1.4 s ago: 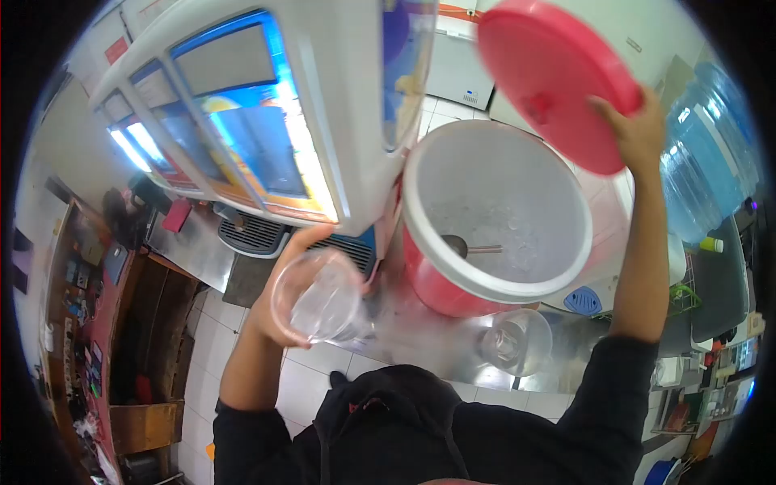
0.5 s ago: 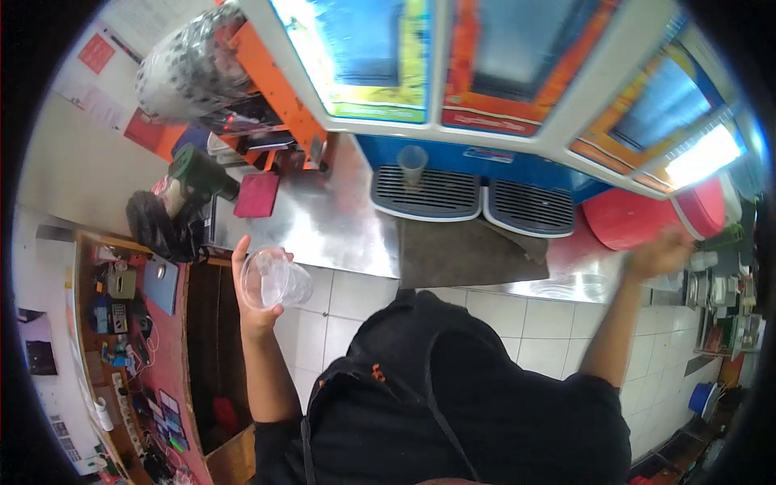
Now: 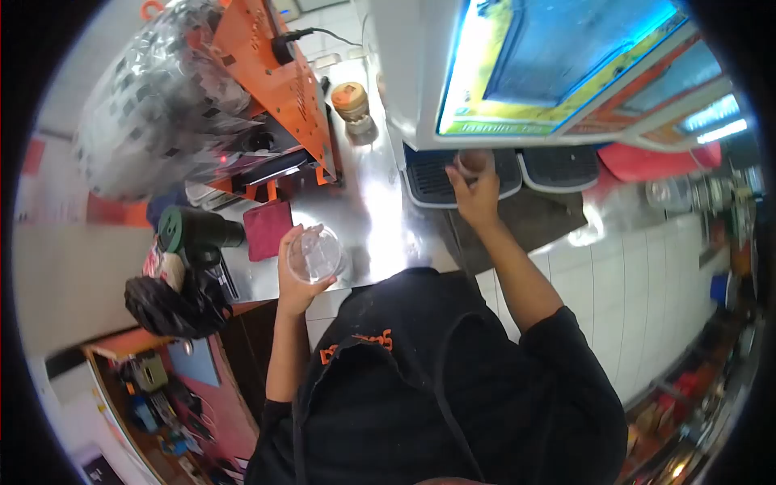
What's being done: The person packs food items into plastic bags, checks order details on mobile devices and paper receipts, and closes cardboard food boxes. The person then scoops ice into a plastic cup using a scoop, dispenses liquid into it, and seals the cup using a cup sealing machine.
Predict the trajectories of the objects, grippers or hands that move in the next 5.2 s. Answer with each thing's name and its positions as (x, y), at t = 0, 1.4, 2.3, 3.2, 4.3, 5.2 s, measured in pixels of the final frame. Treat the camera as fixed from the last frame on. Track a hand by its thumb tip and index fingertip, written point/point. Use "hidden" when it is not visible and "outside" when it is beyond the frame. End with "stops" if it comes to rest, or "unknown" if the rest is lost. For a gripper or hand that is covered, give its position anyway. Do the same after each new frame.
clear plastic drink cup: (315, 256) (353, 193) (412, 179) (418, 171) (438, 198) (415, 186)
small clear measuring cup: (473, 164) (456, 141) hidden (456, 140) (473, 180) (458, 153)
left hand: (338, 276)/(301, 224) (365, 224)/(348, 155) (424, 207)/(404, 140) (431, 197)/(399, 145) (447, 225)/(422, 169) (428, 209)/(398, 160)
right hand: (446, 164)/(465, 147) (439, 140)/(457, 121) (441, 144)/(462, 119) (442, 145)/(456, 122) (500, 172)/(477, 155) (445, 143)/(450, 133)

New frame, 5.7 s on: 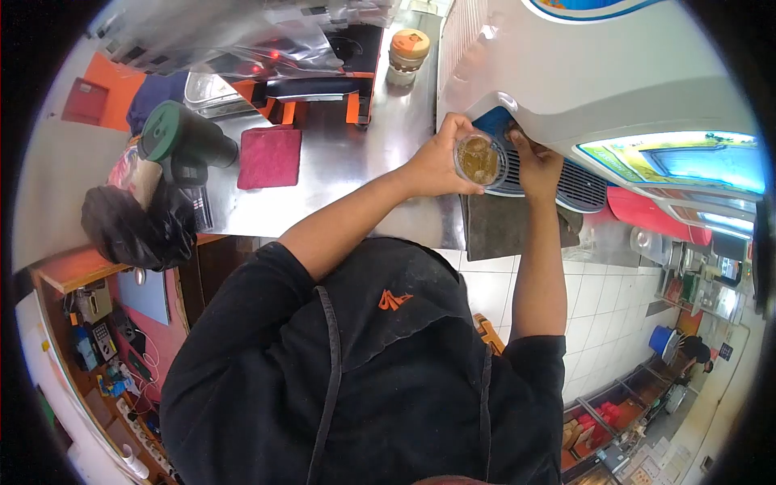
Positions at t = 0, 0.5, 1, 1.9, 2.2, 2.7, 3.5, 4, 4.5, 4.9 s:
clear plastic drink cup: (479, 160) (482, 163) (475, 171) (361, 156) (326, 150) (287, 125) (311, 92) hidden hidden hidden
small clear measuring cup: (523, 141) (524, 167) (518, 173) (497, 146) (497, 146) (497, 146) hidden hidden hidden hidden
metal sliding tray of cup sealer: (309, 89) (309, 89) (309, 89) (309, 89) (309, 89) (309, 140) (317, 125) (327, 89) stops
roll of patterned sealing film: (218, 22) (218, 22) (218, 22) (218, 22) (218, 22) (218, 22) (218, 22) outside outside outside
left hand: (480, 186)/(472, 128) (484, 191)/(474, 130) (473, 198)/(468, 136) (395, 182)/(338, 130) (302, 134)/(281, 119) (301, 188)/(303, 168) (307, 168)/(318, 161) (309, 96)/(312, 97) (325, 101)/(310, 90) (332, 88)/(321, 74)
right hand: (516, 129)/(521, 121) (533, 175)/(540, 152) (545, 182)/(539, 151) (343, 186)/(401, 94) (320, 173)/(360, 81) (278, 145)/(317, 69) (199, 126)/(135, 91) unknown

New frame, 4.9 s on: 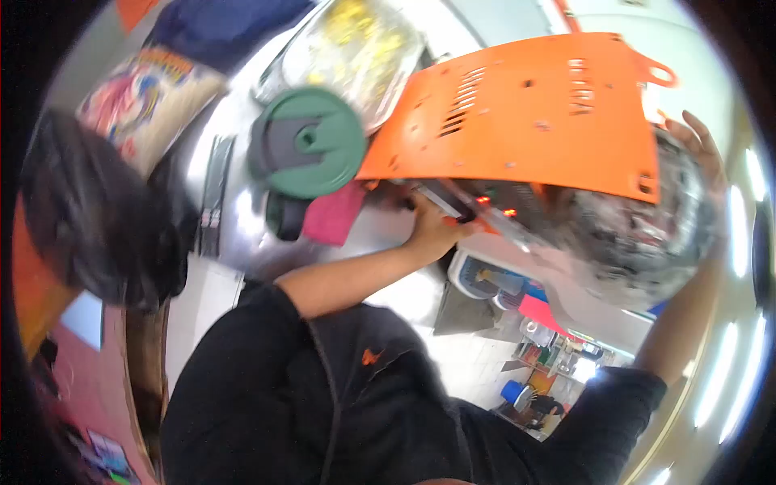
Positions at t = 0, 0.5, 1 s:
metal sliding tray of cup sealer: (444, 201) (445, 201) (428, 199)
cup sealer lever with black handle: hidden (699, 167) (669, 321)
left hand: (476, 224)/(461, 190) (490, 216)/(444, 183) (470, 211)/(433, 183)
right hand: (703, 181)/(682, 119) (724, 157)/(719, 158) (695, 357)/(680, 348)

